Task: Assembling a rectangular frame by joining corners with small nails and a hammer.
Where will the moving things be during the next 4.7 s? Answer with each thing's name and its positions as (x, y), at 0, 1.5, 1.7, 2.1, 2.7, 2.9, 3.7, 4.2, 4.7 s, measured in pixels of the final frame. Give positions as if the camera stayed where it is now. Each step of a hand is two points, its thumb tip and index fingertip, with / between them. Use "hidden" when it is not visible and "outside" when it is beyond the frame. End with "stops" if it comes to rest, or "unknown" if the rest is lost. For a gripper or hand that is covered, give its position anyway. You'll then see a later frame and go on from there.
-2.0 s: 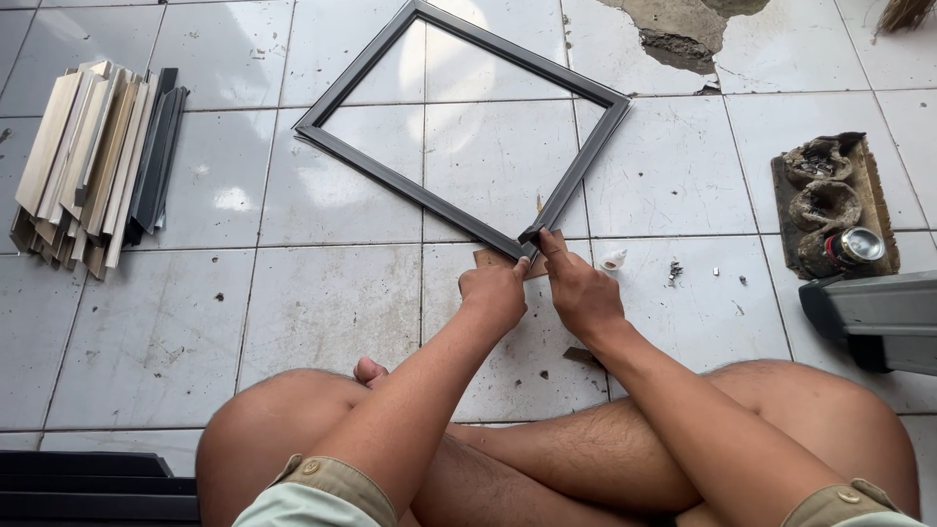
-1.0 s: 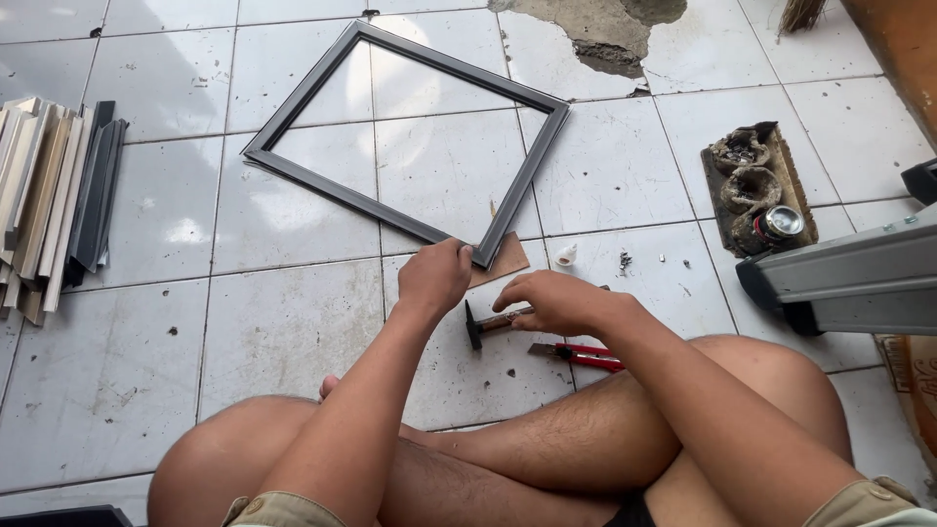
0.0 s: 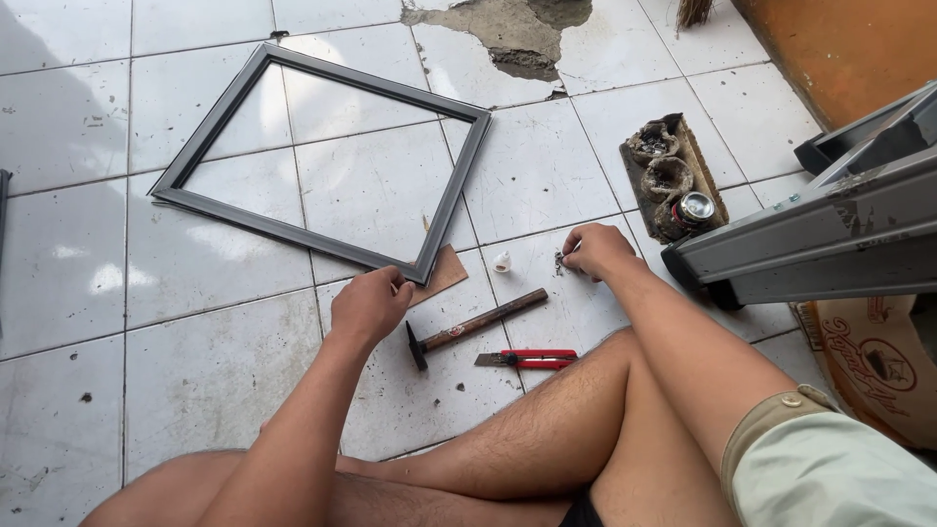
dark grey rectangular frame: (322, 160) (330, 152) (330, 152) (330, 152) (338, 150) (340, 151) (334, 167) stops
small hammer with wooden handle: (476, 322) (476, 322) (476, 322) (476, 322) (476, 322) (476, 322) (476, 322) (476, 322) (470, 288)
thin brown wooden shim: (435, 275) (435, 275) (435, 275) (435, 275) (435, 275) (435, 275) (417, 286) (421, 293) (422, 297)
small metal nail: (561, 259) (425, 266) (424, 267) (429, 265) (427, 269) (427, 270) hidden hidden hidden
left hand: (401, 288)/(398, 294) (422, 273)/(419, 266) (419, 273)/(418, 265) (415, 299)/(420, 295) (405, 295)/(405, 272) (407, 296)/(405, 272) (414, 322)/(399, 290) (418, 321)/(402, 295) (390, 317)/(386, 296)
right hand: (574, 266)/(570, 259) (433, 261)/(430, 258) (433, 262)/(431, 261) (428, 261)/(434, 265) (431, 268)/(426, 261) (431, 270)/(426, 263) (450, 285)/(450, 280) (437, 330)/(439, 314) (451, 290)/(456, 286)

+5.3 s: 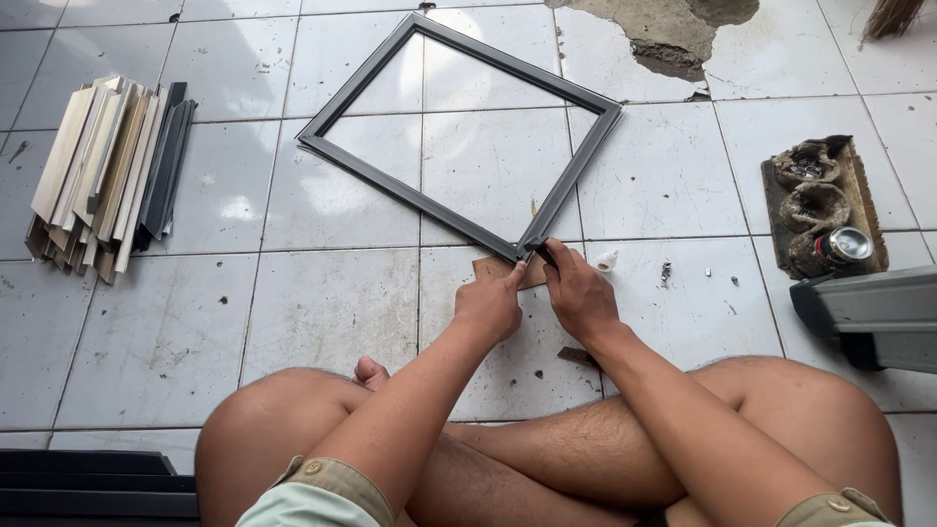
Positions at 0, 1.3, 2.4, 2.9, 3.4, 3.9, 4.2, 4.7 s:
small hammer with wooden handle: (553, 265) (546, 258) (542, 254) (538, 265) (538, 267) (539, 261) (558, 265) (554, 329)
left hand: (503, 303)/(516, 271) (512, 314)/(515, 267) (515, 319)/(515, 269) (518, 320)/(516, 271) (520, 319)/(516, 271) (517, 319)/(512, 272) (518, 308)/(518, 268) (486, 258)/(507, 228)
right hand: (550, 267)/(545, 244) (548, 261)/(544, 234) (540, 259)/(535, 230) (542, 264)/(538, 237) (540, 264)/(533, 236) (536, 264)/(528, 238) (547, 271)/(555, 266) (533, 294)/(537, 288)

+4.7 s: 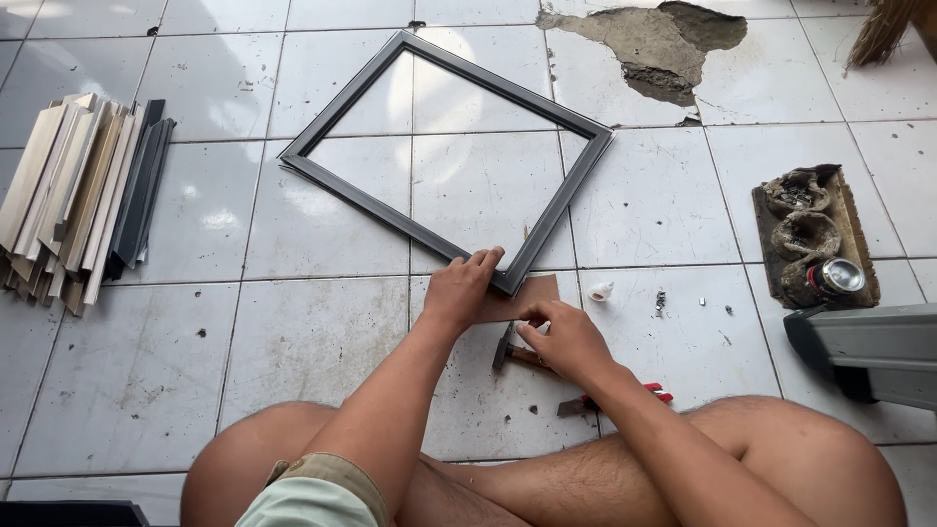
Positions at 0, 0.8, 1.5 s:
dark grey rectangular frame: (447, 158) (441, 218) (468, 147)
left hand: (474, 284)/(496, 253) (520, 293)/(523, 264) (427, 241)/(446, 199)
right hand: (523, 325)/(527, 317) (570, 252)/(511, 284) (570, 242)/(570, 251)

